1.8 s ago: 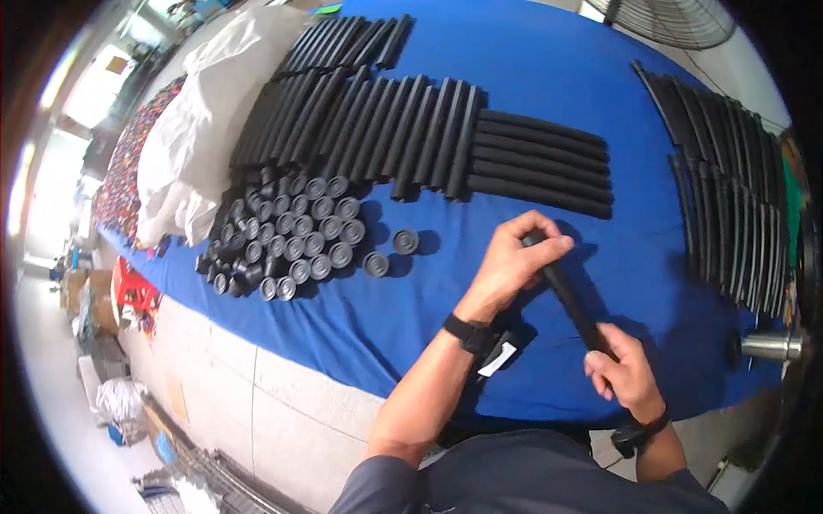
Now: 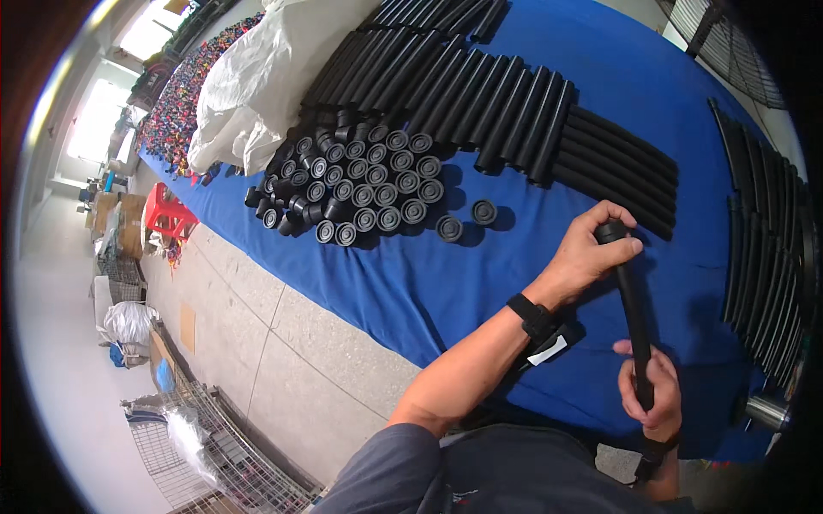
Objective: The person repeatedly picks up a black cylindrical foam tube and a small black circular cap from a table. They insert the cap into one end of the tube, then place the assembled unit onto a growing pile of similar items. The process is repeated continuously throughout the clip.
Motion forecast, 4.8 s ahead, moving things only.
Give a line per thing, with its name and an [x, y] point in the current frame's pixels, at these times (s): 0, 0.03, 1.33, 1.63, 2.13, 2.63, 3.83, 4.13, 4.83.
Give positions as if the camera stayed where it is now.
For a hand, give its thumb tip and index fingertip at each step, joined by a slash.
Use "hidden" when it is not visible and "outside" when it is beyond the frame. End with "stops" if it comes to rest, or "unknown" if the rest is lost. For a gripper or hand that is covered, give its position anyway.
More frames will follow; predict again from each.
black round cap: [611, 233] [611, 232] [604, 230] [606, 231] [610, 237] [613, 246] [617, 249] [616, 246] [606, 245]
left hand: [639, 243]/[629, 225] [639, 244]/[631, 225] [635, 239]/[625, 223] [635, 237]/[625, 223] [637, 246]/[625, 239] [639, 264]/[622, 258] [645, 267]/[631, 261] [645, 263]/[630, 257] [627, 257]/[615, 253]
right hand: [634, 363]/[626, 340] [638, 364]/[625, 343] [645, 353]/[632, 336] [639, 350]/[634, 335] [637, 356]/[634, 336] [648, 367]/[641, 348] [649, 368]/[633, 357] [652, 363]/[638, 356] [645, 361]/[624, 356]

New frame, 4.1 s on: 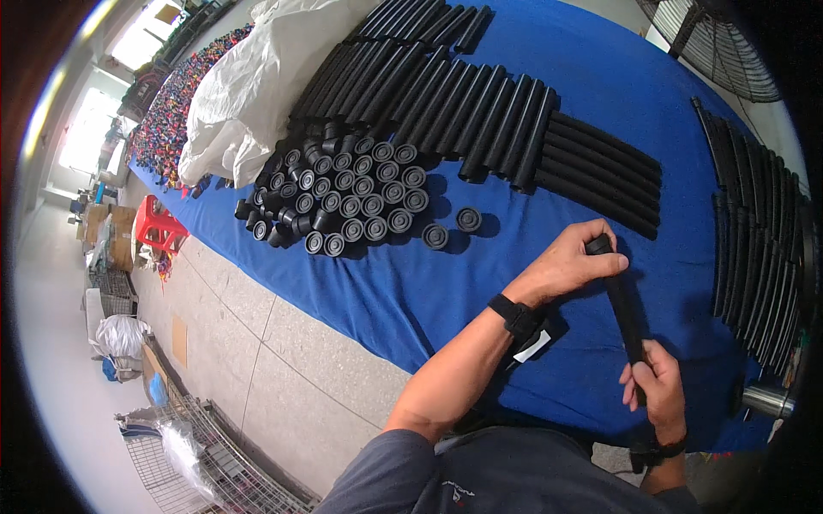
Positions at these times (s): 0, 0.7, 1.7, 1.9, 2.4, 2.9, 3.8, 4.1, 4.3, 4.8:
black foam tube: [625, 321] [618, 320] [733, 245] [775, 193] [764, 183] [764, 184] hidden hidden hidden hidden
black round cap: [598, 245] [588, 245] [730, 199] [771, 144] [763, 146] [763, 147] hidden hidden hidden hidden
black foam tube: [599, 204] [599, 204] [599, 204] [599, 204] [599, 204] [599, 204] [595, 201] [592, 231] [574, 249] [617, 278]
black round cap: [468, 220] [468, 220] [468, 220] [468, 220] [468, 220] [468, 220] [468, 220] [468, 220] [482, 222] [558, 236]
left hand: [628, 261]/[613, 256] [609, 256]/[598, 253] [618, 272]/[614, 237] [621, 280]/[617, 256] [614, 286]/[615, 263] [612, 289]/[614, 265] [620, 279]/[613, 292] [589, 310]/[589, 300] [505, 250]/[510, 226] [575, 232]/[586, 224]
right hand: [640, 358]/[626, 353] [633, 357]/[612, 353] [732, 263]/[739, 268] [768, 207]/[775, 216] [766, 195]/[770, 196] [762, 202]/[771, 201] [639, 261]/[642, 225] [635, 277]/[649, 240] [614, 289]/[627, 251] [648, 316]/[651, 300]

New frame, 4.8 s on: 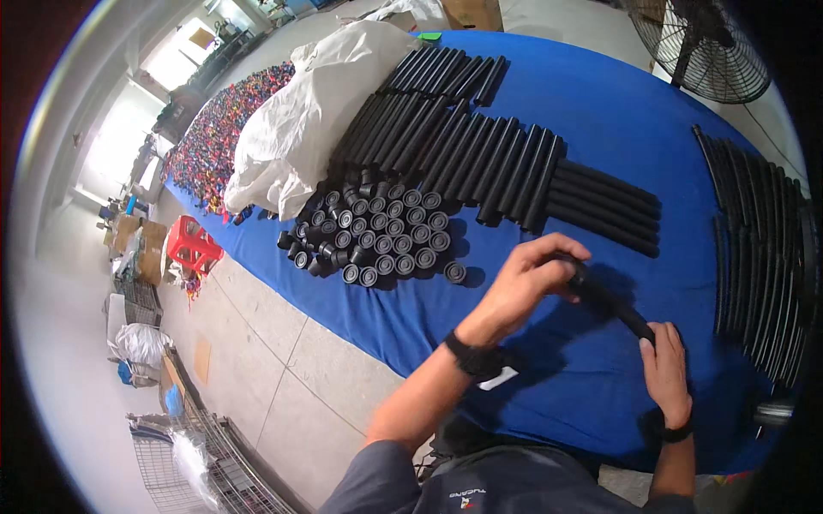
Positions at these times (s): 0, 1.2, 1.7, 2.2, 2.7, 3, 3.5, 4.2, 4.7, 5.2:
black foam tube: [615, 306] [633, 332] [665, 324] [638, 320] [633, 333] [640, 327] [634, 337] [592, 321] stops
black round cap: [556, 270] [583, 330] [595, 323] [593, 332] [587, 330] [592, 274] [592, 280] [567, 261] stops
left hand: [570, 266]/[580, 259] [616, 335]/[641, 315] [623, 315]/[642, 284] [625, 333]/[643, 312] [620, 328]/[643, 310] [592, 263]/[606, 247] [586, 248]/[607, 268] [542, 228]/[580, 248] [560, 233]/[574, 258] [561, 232]/[580, 254]
right hand: [648, 341]/[651, 326] [634, 363]/[646, 330] [687, 330]/[676, 316] [644, 349]/[662, 324] [635, 368]/[649, 342] [641, 360]/[640, 349] [638, 372]/[639, 358] [610, 357]/[591, 352] [598, 361]/[584, 353] [594, 365]/[599, 342]

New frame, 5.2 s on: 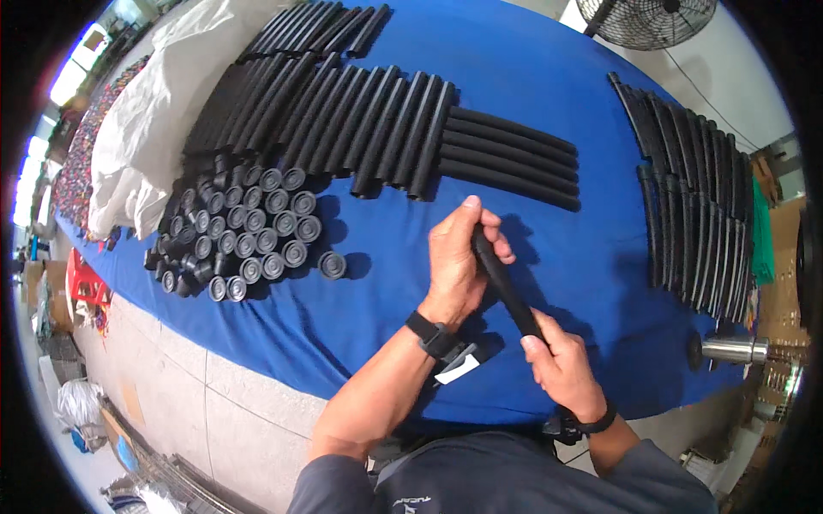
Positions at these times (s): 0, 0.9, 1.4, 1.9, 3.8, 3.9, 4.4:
black foam tube: [509, 296] [508, 298] [542, 309] [538, 300] [542, 301] [538, 308] [541, 302]
black round cap: [477, 234] [472, 231] [497, 229] stops
left hand: [465, 195]/[492, 218] [453, 187]/[486, 214] [529, 215]/[525, 236] [530, 220]/[525, 231] [533, 225]/[529, 226] stops
right hand: [526, 342]/[526, 313] [525, 346]/[522, 316] [570, 331]/[537, 337] [561, 337]/[545, 317] [556, 337]/[540, 330] [558, 338]/[534, 336] [559, 336]/[541, 338]

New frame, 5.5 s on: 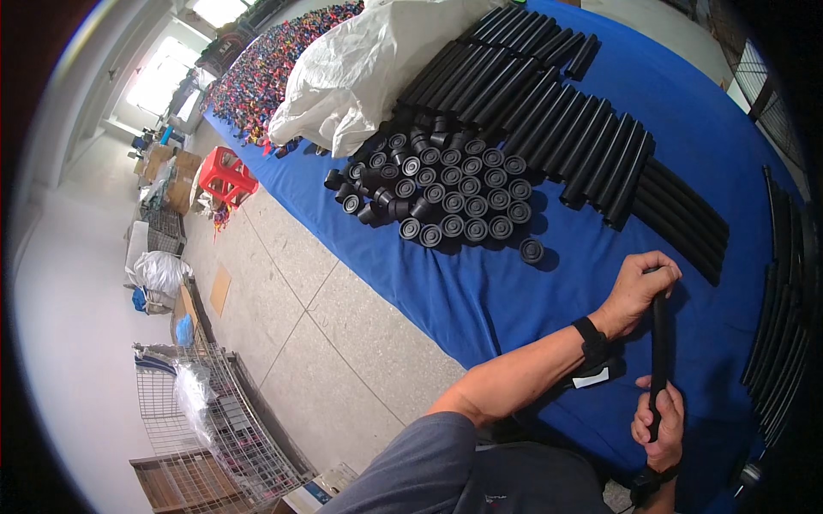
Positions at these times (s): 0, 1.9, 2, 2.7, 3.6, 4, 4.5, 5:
black foam tube: [661, 350] [782, 361] [781, 361] hidden hidden hidden hidden hidden
black round cap: [657, 271] [799, 311] [798, 311] hidden hidden hidden hidden hidden
black foam tube: [679, 240] [679, 240] [679, 240] [679, 240] [648, 320] [658, 327] [688, 353] [685, 363]
black round cap: [531, 251] hidden hidden hidden hidden [584, 263] [647, 339] [644, 344]
left hand: [675, 271]/[677, 278] [671, 298]/[675, 293] [672, 299]/[675, 293] [678, 308]/[672, 322] [549, 273]/[571, 249] [604, 266]/[608, 243] [682, 337]/[700, 313] [671, 358]/[696, 342]
right hand: [667, 389]/[643, 384] [776, 366]/[784, 364] [776, 367]/[784, 364] [747, 334]/[761, 313] [665, 359]/[677, 337] [667, 360]/[678, 345] [671, 391]/[685, 374] [668, 400]/[686, 365]

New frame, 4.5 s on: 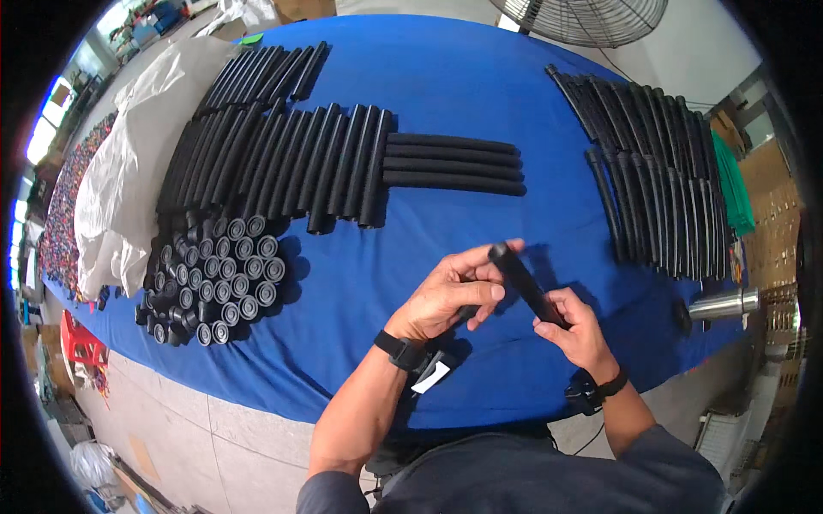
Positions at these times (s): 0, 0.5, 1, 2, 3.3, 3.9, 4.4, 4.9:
black foam tube: [529, 288] [526, 307] [517, 306] [531, 308] [519, 286] [501, 296] [468, 306] [464, 301]
black round cap: [465, 310] [457, 321] [454, 304] hidden [449, 250] [422, 244] [414, 248] [414, 250]
left hand: [499, 289]/[514, 249] [494, 321]/[520, 283] [479, 270]/[494, 256] [500, 333]/[522, 287] [421, 219]/[456, 231] [373, 217]/[427, 221] [372, 214]/[426, 219] [392, 217]/[423, 240]
right hand: [537, 328]/[543, 304] [539, 338]/[538, 296] [550, 363]/[527, 305] [527, 327]/[538, 290] [535, 326]/[541, 311] [528, 329]/[509, 314] [497, 338]/[479, 332] [489, 345]/[481, 318]

